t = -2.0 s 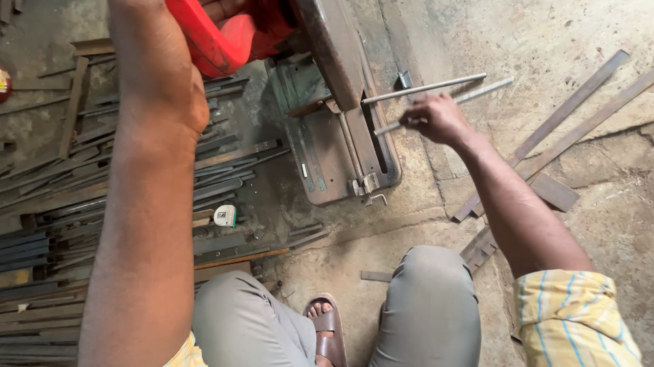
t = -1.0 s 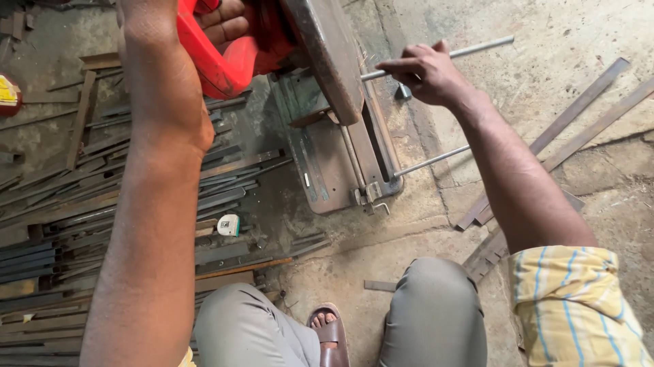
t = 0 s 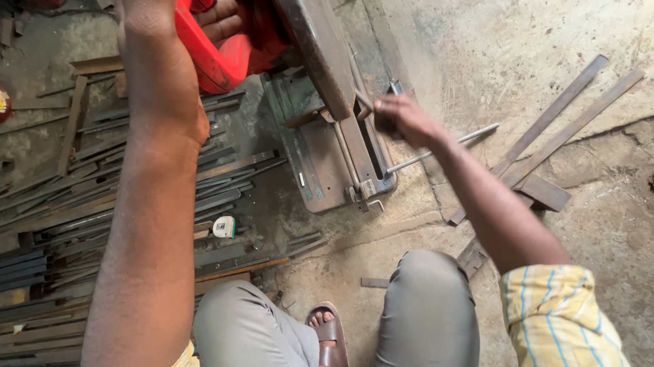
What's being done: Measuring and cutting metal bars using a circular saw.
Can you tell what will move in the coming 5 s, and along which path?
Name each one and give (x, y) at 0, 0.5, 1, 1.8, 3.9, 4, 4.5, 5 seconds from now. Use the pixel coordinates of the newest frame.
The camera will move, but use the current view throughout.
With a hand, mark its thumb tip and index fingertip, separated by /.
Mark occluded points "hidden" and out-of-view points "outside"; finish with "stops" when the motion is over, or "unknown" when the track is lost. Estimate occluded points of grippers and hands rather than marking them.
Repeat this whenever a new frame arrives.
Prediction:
red chop saw: (309, 76) (303, 77) (296, 78) (301, 77) (280, 107) stops
short round steel rod: (368, 100) (367, 105) (454, 85) (384, 161) hidden hidden hidden hidden
round dark red stool: hidden hidden hidden hidden (172, 346) (172, 346) outside outside
left hand: outside outside outside outside (325, 74)/(312, 52) (308, 123)/(305, 103) (258, 327)/(257, 340) (260, 330)/(264, 330)
right hand: (378, 104)/(368, 118) (376, 128)/(374, 111) (466, 61)/(498, 27) (370, 119)/(355, 118) (369, 159)/(376, 151) (367, 163)/(377, 156) (346, 162)/(359, 156) (386, 187)/(391, 188)

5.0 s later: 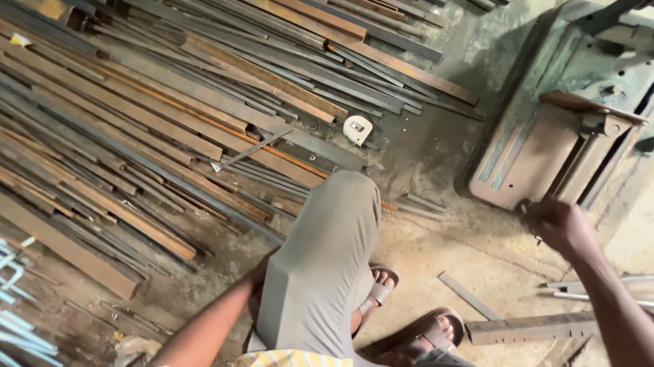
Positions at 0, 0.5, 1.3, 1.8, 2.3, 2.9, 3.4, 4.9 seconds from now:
long rusty flat steel bar: (342, 41) (342, 41) (269, 23) (304, 42) (302, 42) (371, 72) (399, 90) (443, 85)
white tape measure: (357, 128) (361, 143) (382, 129) (382, 129) (382, 129) (382, 129) (382, 129) (509, 119)
small white chalk stick: hidden outside (452, 87) (460, 88) hidden hidden (525, 170) (653, 209)
left hand: (297, 245)/(294, 242) (362, 143)/(356, 137) (391, 97)/(400, 67) (377, 80)/(371, 51) (371, 74)/(353, 61) (464, 121)/(441, 107) (474, 142)/(472, 117) (522, 132)/(515, 126)
right hand: (527, 219)/(527, 221) outside (434, 119)/(445, 95) (435, 108)/(453, 99) (437, 107)/(455, 97) (542, 158)/(562, 146) (519, 184)/(515, 168) (645, 204)/(646, 203)

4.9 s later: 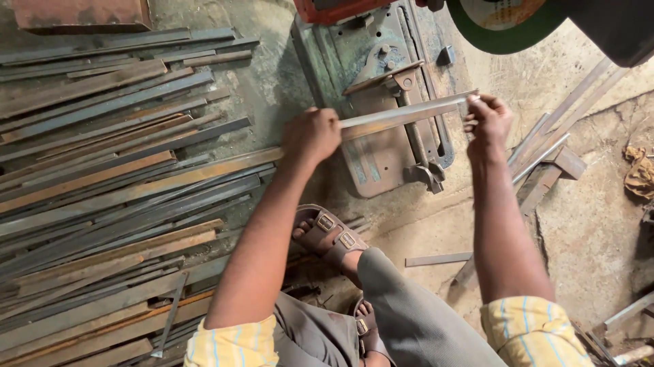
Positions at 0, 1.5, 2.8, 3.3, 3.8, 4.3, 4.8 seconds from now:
white tape measure: (319, 133) (298, 139) stops
small white chalk stick: (474, 99) (434, 108) (436, 110) (436, 110) (438, 114) (441, 115) hidden
left hand: (343, 124)/(336, 119) (318, 133)/(307, 131) (319, 134)/(308, 131) stops
right hand: (466, 100)/(467, 98) (438, 109)/(436, 109) (439, 109)/(439, 109) (440, 111)/(441, 110) (443, 112)/(442, 110) stops

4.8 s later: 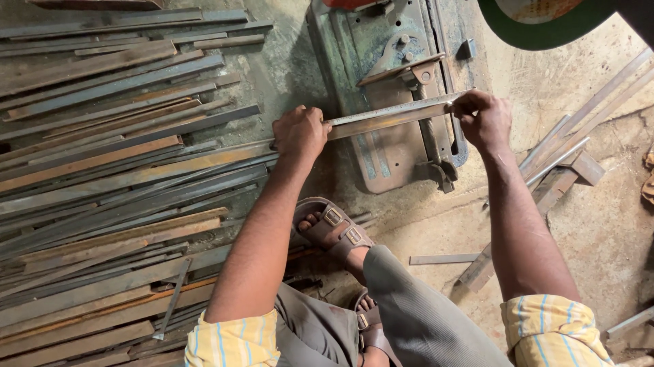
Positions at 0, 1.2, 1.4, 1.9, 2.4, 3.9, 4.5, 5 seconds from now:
white tape measure: (310, 128) (312, 128) (313, 125) (287, 135) (287, 138) (292, 136) (298, 135) (300, 136)
small white chalk stick: hidden hidden (447, 114) (434, 123) (387, 148) (396, 121) (381, 135) (376, 128)
left hand: (330, 126)/(318, 122) (331, 128)/(316, 125) (337, 125)/(323, 122) (309, 133)/(297, 130) (310, 137)/(297, 135) (314, 136)/(301, 133) (318, 136)/(305, 131) (320, 136)/(308, 131)
right hand: (458, 105)/(455, 106) (443, 125)/(442, 138) (459, 120)/(453, 119) (445, 133)/(435, 124) (391, 156)/(387, 141) (405, 123)/(403, 127) (386, 138)/(388, 135) (380, 131)/(384, 126)

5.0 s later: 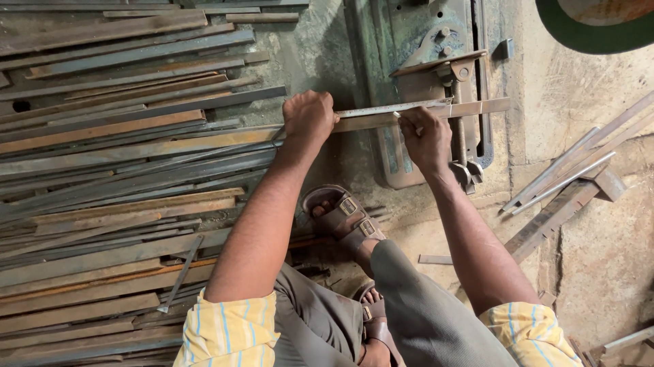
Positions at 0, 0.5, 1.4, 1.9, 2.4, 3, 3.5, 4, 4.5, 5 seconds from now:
white tape measure: (317, 116) (316, 114) (262, 119) (266, 119) (270, 116) (273, 117) (275, 114) (277, 114) (276, 111) hidden
small white chalk stick: (396, 115) (397, 105) (397, 87) (400, 87) (387, 114) (372, 115) (357, 116) (356, 114) (371, 153) (419, 135)
left hand: (337, 118)/(325, 112) (338, 116)/(325, 109) (287, 122)/(274, 118) (290, 122)/(277, 116) (295, 119)/(280, 113) (297, 118)/(283, 114) (298, 117)/(282, 113) (299, 116)/(284, 112) (298, 114)/(284, 112) (326, 160)/(299, 132)
right hand: (401, 118)/(405, 113) (425, 122)/(422, 125) (408, 96)/(399, 92) (412, 97)/(403, 92) (396, 122)/(392, 112) (395, 131)/(397, 133) (367, 124)/(363, 114) (363, 120)/(363, 114) (380, 140)/(379, 144) (423, 152)/(424, 128)

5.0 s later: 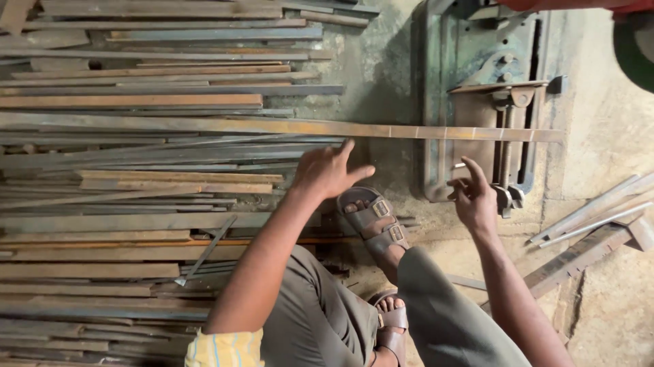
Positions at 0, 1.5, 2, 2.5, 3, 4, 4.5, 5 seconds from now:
red chop saw: (498, 80) (498, 80) (498, 80) (498, 80) (498, 80) (498, 80) (527, 90) (502, 87)
long rusty flat steel bar: (281, 126) (275, 135) (305, 132) (298, 124) (275, 115) (264, 136) stops
small white chalk stick: (459, 166) (468, 183) stops
left hand: (369, 172)/(348, 141) (323, 133)/(305, 128) (326, 134)/(306, 123) (326, 129)/(301, 121) (327, 120)/(303, 112) unknown
right hand: (461, 183)/(465, 161) (359, 131)/(357, 122) (363, 139)/(351, 121) (500, 194)/(525, 188) (494, 202)/(512, 203) (573, 167)/(589, 162) outside (631, 77)/(641, 65)

